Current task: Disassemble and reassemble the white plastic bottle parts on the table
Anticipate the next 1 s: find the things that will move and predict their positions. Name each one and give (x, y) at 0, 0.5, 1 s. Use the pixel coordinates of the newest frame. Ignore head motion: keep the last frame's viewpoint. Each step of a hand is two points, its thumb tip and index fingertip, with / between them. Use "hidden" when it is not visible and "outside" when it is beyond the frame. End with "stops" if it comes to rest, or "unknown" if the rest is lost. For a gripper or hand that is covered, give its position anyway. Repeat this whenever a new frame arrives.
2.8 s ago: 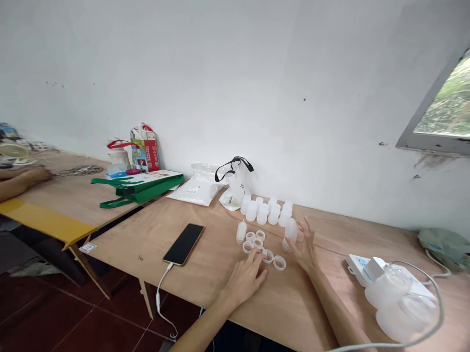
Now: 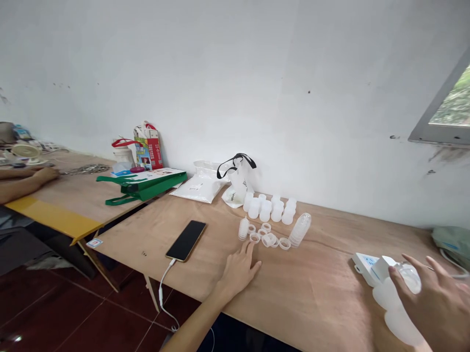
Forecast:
white plastic baby bottle: (393, 286) (397, 280) (402, 273)

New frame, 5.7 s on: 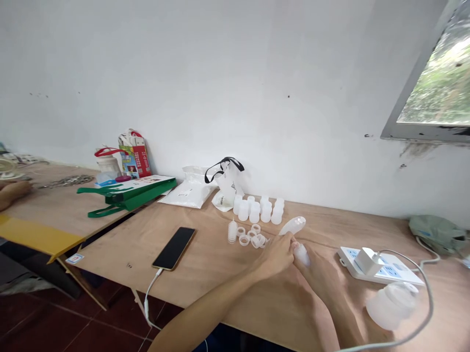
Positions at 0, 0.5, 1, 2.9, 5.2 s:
left hand: (293, 245)/(296, 247) (284, 254)/(289, 255) (245, 212)/(242, 218) (234, 224)/(233, 226) (283, 258)/(281, 257)
right hand: (296, 251)/(297, 260) (288, 261)/(290, 265) (290, 259)/(299, 269) (289, 261)/(299, 271) unknown

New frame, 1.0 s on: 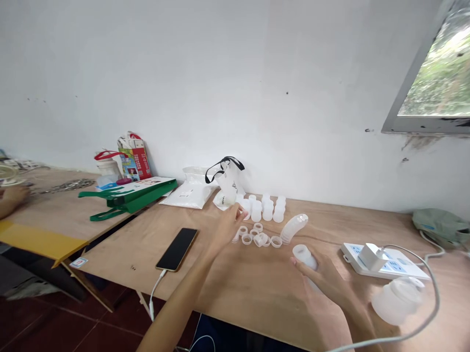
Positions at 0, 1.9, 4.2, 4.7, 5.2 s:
white plastic baby bottle: (306, 262) (306, 263) hidden (267, 211) (267, 211)
left hand: (247, 211)/(244, 217) (236, 223)/(235, 225) (286, 256)/(284, 255) stops

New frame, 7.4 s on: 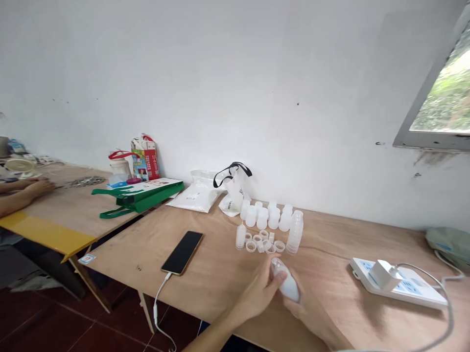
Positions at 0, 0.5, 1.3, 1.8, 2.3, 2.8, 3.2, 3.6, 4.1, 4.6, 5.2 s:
white plastic baby bottle: (288, 285) (284, 286) (275, 289) (308, 300) (331, 285) (336, 281) (327, 292) (302, 279) (307, 288) stops
clear bottle cap: (278, 268) (253, 267) (262, 269) (263, 201) (298, 214) stops
clear silicone nipple: hidden hidden hidden (290, 265) (321, 252) (324, 247) (308, 260) (289, 264) (261, 237) (241, 217) (242, 224)
white plastic screw ring: hidden hidden hidden (296, 276) (324, 263) (328, 259) (314, 268) (293, 268) hidden hidden hidden
left hand: (285, 275)/(282, 268) (266, 265)/(247, 276) (275, 271)/(267, 278) (278, 199)/(275, 213) (306, 219)/(298, 216) (308, 223)/(297, 211) (317, 262)/(319, 265) (293, 266)/(294, 269) unknown

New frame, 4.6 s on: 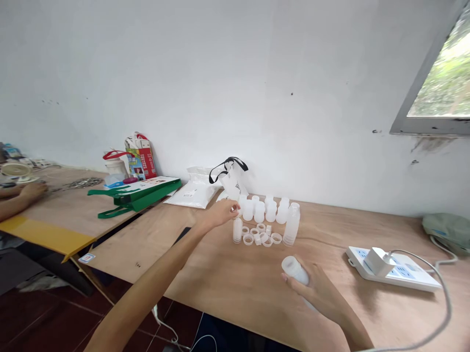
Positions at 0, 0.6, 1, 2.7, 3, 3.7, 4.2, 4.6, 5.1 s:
white plastic baby bottle: (297, 276) (296, 275) (288, 272) (302, 211) stops
clear silicone nipple: (237, 211) (238, 218) stops
white plastic screw ring: hidden hidden hidden hidden (270, 260) (264, 250) stops
left hand: (239, 213)/(239, 213) (244, 218)/(245, 208) (286, 257)/(282, 267) (275, 277)/(281, 265) (272, 276)/(277, 271) (259, 269)/(253, 282) (254, 267)/(255, 276) stops
right hand: (284, 274)/(295, 282) (281, 273)/(290, 279) (278, 272)/(281, 261) (296, 215)/(298, 211) (302, 221)/(303, 216) (278, 273)/(271, 266) (262, 281)/(255, 274) (262, 281)/(254, 274) (263, 276)/(259, 266)

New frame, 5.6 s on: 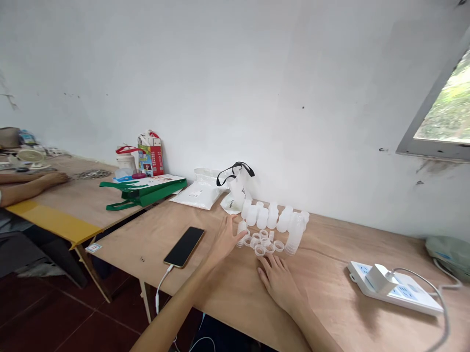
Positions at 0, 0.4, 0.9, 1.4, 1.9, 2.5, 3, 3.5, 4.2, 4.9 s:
clear silicone nipple: (242, 225) (242, 223) (252, 264) (254, 264) (257, 258) (253, 236) (253, 248) (250, 254) (244, 256) (246, 258)
left hand: (243, 231)/(238, 217) (244, 224)/(243, 218) (255, 269)/(257, 263) (254, 275)/(257, 257) (256, 264)/(256, 248) (245, 220)/(245, 216) (244, 226)/(244, 224) (244, 229)/(245, 225) (244, 229)/(248, 224) (240, 230)/(241, 219)
right hand: (261, 268)/(256, 259) (263, 268)/(257, 260) (265, 261)/(260, 261) (254, 269)/(252, 265) (259, 261)/(259, 256) (255, 237)/(257, 233) (253, 252)/(253, 247) (250, 256)/(249, 252) (244, 261)/(242, 255) (245, 262)/(243, 261)

